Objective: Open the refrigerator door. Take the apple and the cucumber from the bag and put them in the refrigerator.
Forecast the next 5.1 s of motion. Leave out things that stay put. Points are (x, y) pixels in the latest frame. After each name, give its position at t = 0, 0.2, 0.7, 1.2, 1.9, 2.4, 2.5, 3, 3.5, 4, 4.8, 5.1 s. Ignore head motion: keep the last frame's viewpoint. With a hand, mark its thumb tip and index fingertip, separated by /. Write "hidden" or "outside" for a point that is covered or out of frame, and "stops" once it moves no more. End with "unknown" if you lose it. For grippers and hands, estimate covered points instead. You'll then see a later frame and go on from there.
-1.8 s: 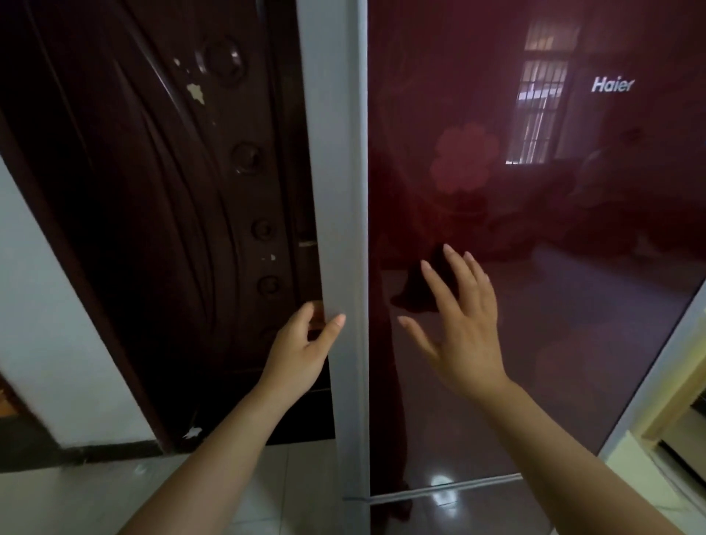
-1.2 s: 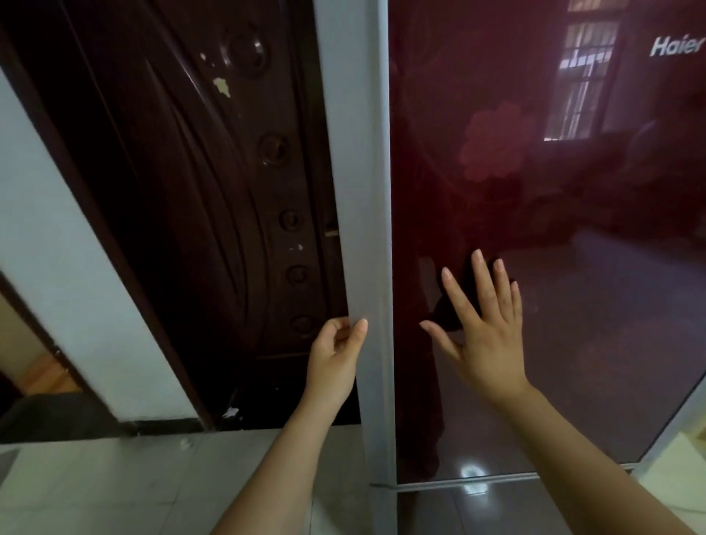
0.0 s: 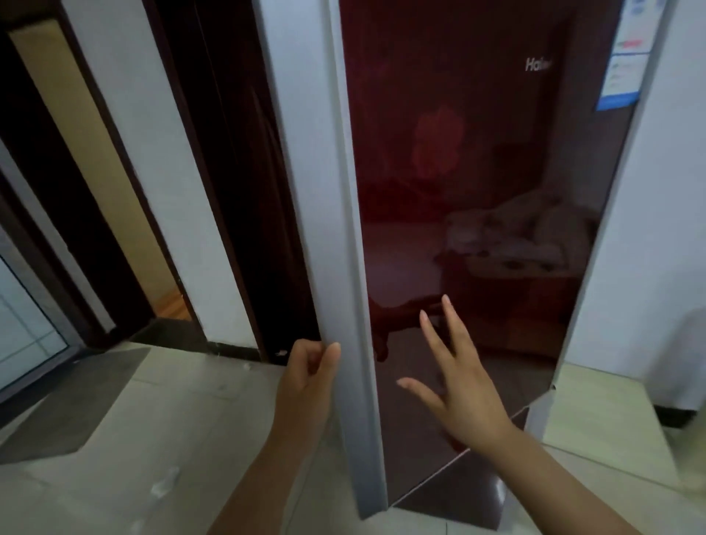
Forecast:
maroon upper refrigerator door: (469, 210) (528, 256) outside outside outside outside outside outside outside outside hidden hidden
left hand: (343, 342)/(332, 363) (394, 410)/(389, 413) outside outside outside outside outside outside outside outside outside outside
right hand: (400, 380)/(421, 309) (455, 481)/(462, 377) outside outside outside outside outside outside outside outside outside outside

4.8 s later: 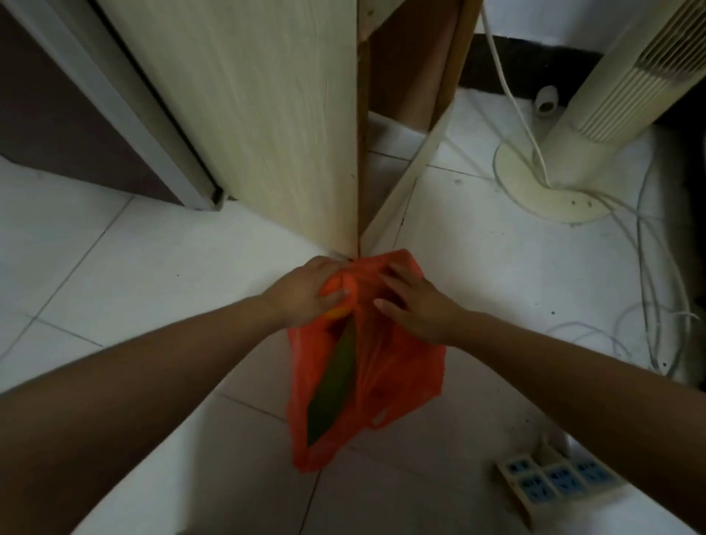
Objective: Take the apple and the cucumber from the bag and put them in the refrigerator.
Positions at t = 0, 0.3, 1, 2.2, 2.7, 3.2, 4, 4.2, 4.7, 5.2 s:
red plastic bag: (366, 359) (381, 368) (377, 365) (371, 351) (363, 347) (367, 344) (373, 345) (373, 344) (357, 339) (350, 338)
yellow apple: (338, 308) (338, 308) (338, 308) (338, 308) (338, 308) (338, 308) (346, 313) (339, 301) (327, 284) (280, 312)
left hand: (349, 292)/(353, 266) (362, 315)/(363, 294) (362, 313)/(364, 287) (346, 304)/(353, 280) (326, 301)/(335, 281) (311, 284)/(321, 262) (334, 339)/(358, 284) (329, 327)/(341, 272) (323, 320)/(329, 254) (275, 341)/(281, 283)
right hand: (375, 300)/(377, 273) (387, 316)/(381, 277) (418, 360)/(412, 315) (408, 299)/(407, 292) (395, 305)/(383, 298) (394, 328)/(383, 285) (387, 324)/(378, 283) (391, 322)/(379, 283) (390, 325)/(378, 287) (365, 316)/(362, 284)

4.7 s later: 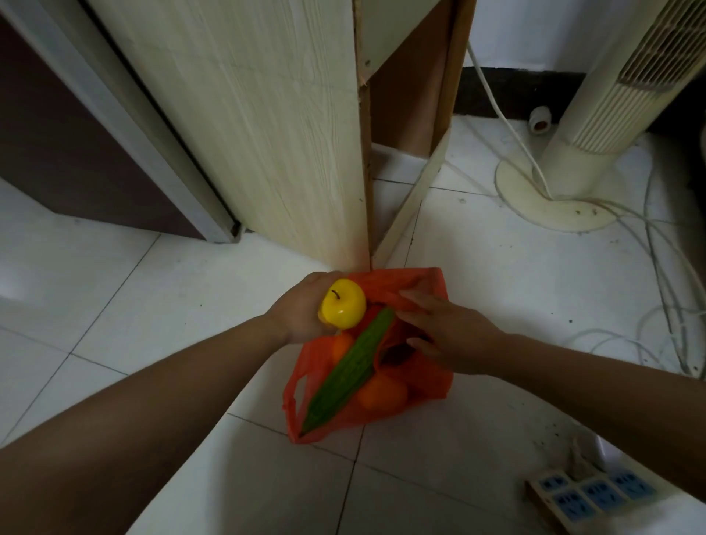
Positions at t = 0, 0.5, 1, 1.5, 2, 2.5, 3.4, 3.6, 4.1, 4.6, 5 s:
red plastic bag: (375, 353) (367, 352) (365, 345) (365, 345) (365, 345) (368, 343) (370, 345) (370, 343) (371, 333) stops
yellow apple: (343, 303) (298, 334) (303, 330) (282, 305) (261, 324) (270, 326) (262, 317) (270, 309) (279, 306) (155, 42) hidden
green cucumber: (350, 371) (350, 371) (347, 375) (350, 333) (355, 317) (353, 319) (351, 270) (341, 252) (363, 273) outside hidden
left hand: (341, 337)/(343, 275) (296, 360)/(300, 305) (302, 359)/(301, 305) (290, 329)/(282, 280) (277, 341)/(254, 303) (292, 339)/(255, 309) (283, 339)/(245, 301) (296, 329)/(255, 291) (300, 330)/(262, 285) (221, 136)/outside unknown
right hand: (406, 338)/(392, 302) (381, 331)/(376, 301) (352, 386)/(327, 354) (356, 342)/(337, 308) (361, 326)/(344, 293) (359, 327)/(344, 295) (358, 289)/(348, 247) (350, 277)/(339, 223) (367, 292)/(360, 249) outside unknown

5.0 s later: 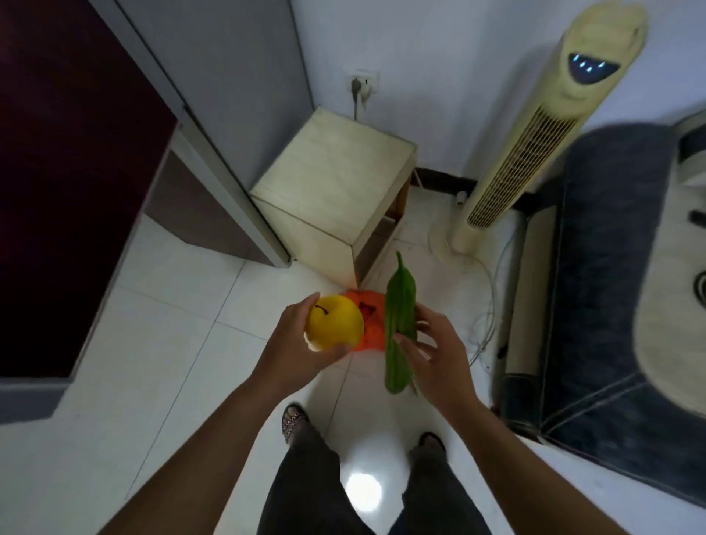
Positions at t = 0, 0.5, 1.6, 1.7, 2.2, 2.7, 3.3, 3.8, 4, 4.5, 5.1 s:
yellow apple: (334, 323) (293, 464) outside outside outside outside outside outside outside outside outside
green cucumber: (399, 325) (368, 445) outside outside outside outside outside outside outside outside outside
left hand: (350, 346)/(319, 291) (330, 511)/(246, 441) outside outside outside outside outside outside outside outside outside
right hand: (398, 338)/(407, 306) (374, 457)/(361, 434) outside outside outside outside outside outside outside outside outside

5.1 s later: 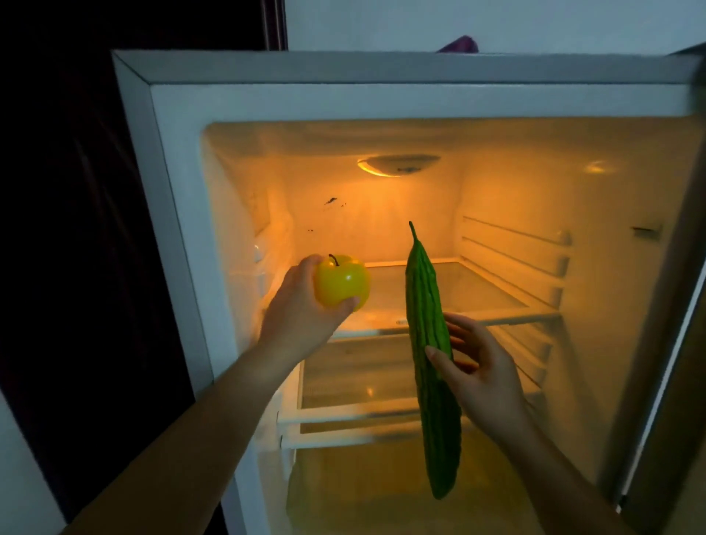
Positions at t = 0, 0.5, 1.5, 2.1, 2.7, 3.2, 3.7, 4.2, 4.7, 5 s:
green cucumber: (431, 364) (445, 369) (433, 474) (401, 449) (404, 402) (398, 387) (397, 377) (404, 370) (439, 365) (467, 359)
left hand: (357, 298)/(324, 252) (357, 304)/(325, 259) (431, 448)/(426, 419) (386, 424)/(383, 403) (374, 413)/(371, 380) (373, 435)/(367, 393) (374, 427)/(364, 389) (376, 400)/(368, 379) (381, 398)/(374, 384) (403, 392)/(394, 373)
right hand: (430, 353)/(441, 313) (441, 362)/(451, 322) (431, 486)/(434, 438) (434, 532)/(438, 485) (465, 443)/(463, 404) (451, 411)/(456, 383) (450, 402)/(453, 372) (463, 400)/(462, 371) (469, 405)/(473, 374) (495, 391)/(502, 367)

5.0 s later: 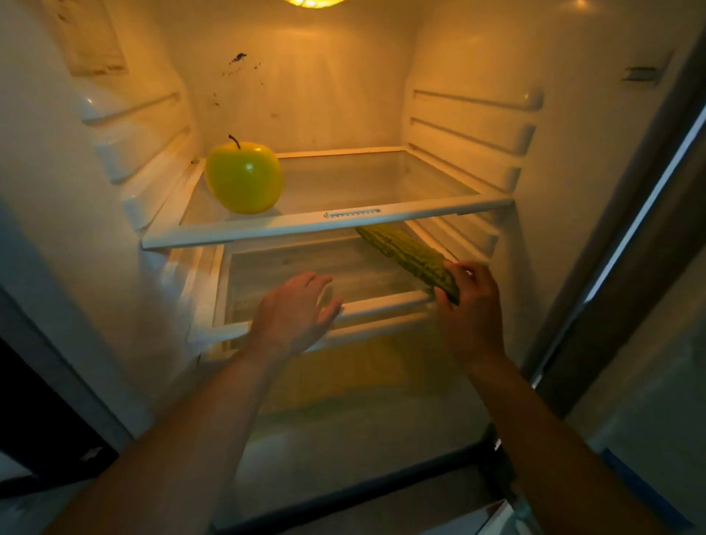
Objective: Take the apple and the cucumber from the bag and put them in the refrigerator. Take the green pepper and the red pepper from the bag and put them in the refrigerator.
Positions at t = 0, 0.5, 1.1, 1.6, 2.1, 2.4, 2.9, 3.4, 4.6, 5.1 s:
green cucumber: (410, 257) (408, 259) (429, 254) (419, 257) (419, 257) (419, 257) (419, 257) (419, 257) hidden hidden
left hand: (339, 297)/(330, 278) (338, 297)/(330, 282) (338, 298)/(330, 281) (341, 300)/(328, 283) (328, 352)/(321, 322) (335, 430)/(333, 380) outside unknown
right hand: (438, 288)/(446, 263) (435, 304)/(427, 265) (438, 298)/(441, 264) (434, 297)/(449, 261) (424, 376)/(442, 333) (399, 473)/(423, 414) outside unknown

